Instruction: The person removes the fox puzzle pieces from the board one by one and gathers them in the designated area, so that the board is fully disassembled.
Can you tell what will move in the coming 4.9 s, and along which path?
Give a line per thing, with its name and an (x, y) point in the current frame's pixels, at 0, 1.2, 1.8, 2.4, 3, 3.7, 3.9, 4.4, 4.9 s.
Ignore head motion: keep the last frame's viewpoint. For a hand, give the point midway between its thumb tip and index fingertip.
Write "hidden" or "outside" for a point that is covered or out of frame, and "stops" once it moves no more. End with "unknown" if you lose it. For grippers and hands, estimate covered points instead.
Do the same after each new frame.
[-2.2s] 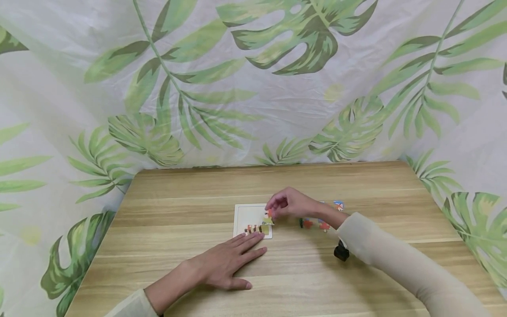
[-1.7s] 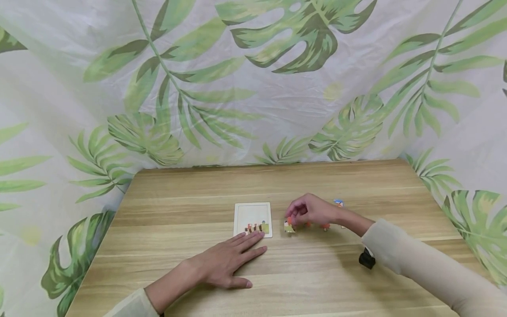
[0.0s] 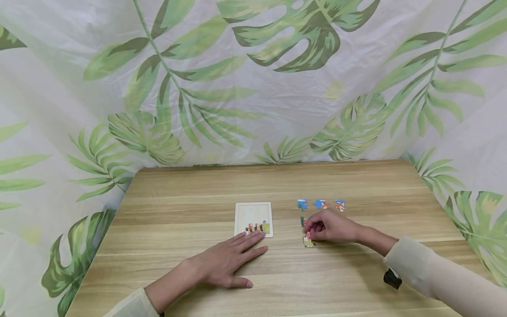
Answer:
right hand: (297, 235) (264, 218) (250, 218) (245, 222) stops

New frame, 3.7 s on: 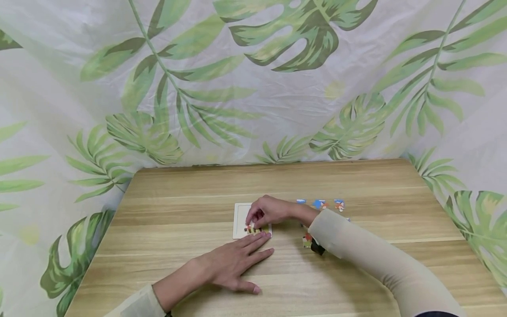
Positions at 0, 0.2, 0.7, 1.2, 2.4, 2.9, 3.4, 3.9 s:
yellow puzzle piece with dark fox legs: (252, 229) (252, 229) (252, 229) (252, 228) (288, 219) (312, 230) (324, 239) (330, 241)
right hand: (242, 226) (242, 225) (242, 225) (242, 222) (277, 213) (299, 223) (313, 232) (317, 234)

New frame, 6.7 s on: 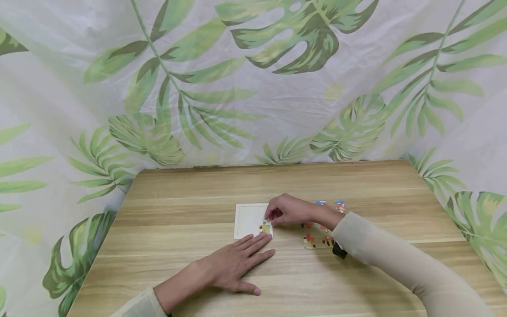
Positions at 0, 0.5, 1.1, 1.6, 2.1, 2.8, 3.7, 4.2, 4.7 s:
yellow-green corner puzzle piece: (265, 228) (265, 228) (265, 228) (265, 228) (265, 228) (265, 229) (277, 225) (302, 225) (327, 229)
right hand: (260, 221) (255, 225) (256, 226) (256, 225) (257, 226) (257, 224) (268, 219) (291, 218) (316, 222)

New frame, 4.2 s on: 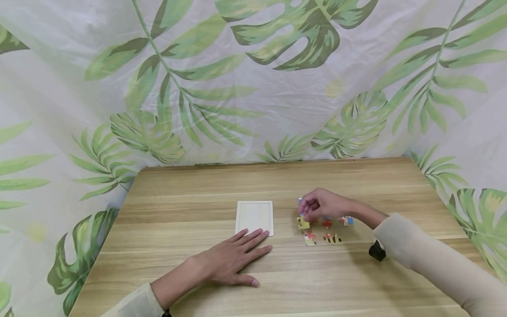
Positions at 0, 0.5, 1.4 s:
yellow-green corner puzzle piece: (303, 223) (328, 226) (353, 239)
right hand: (292, 216) (317, 219) (341, 233)

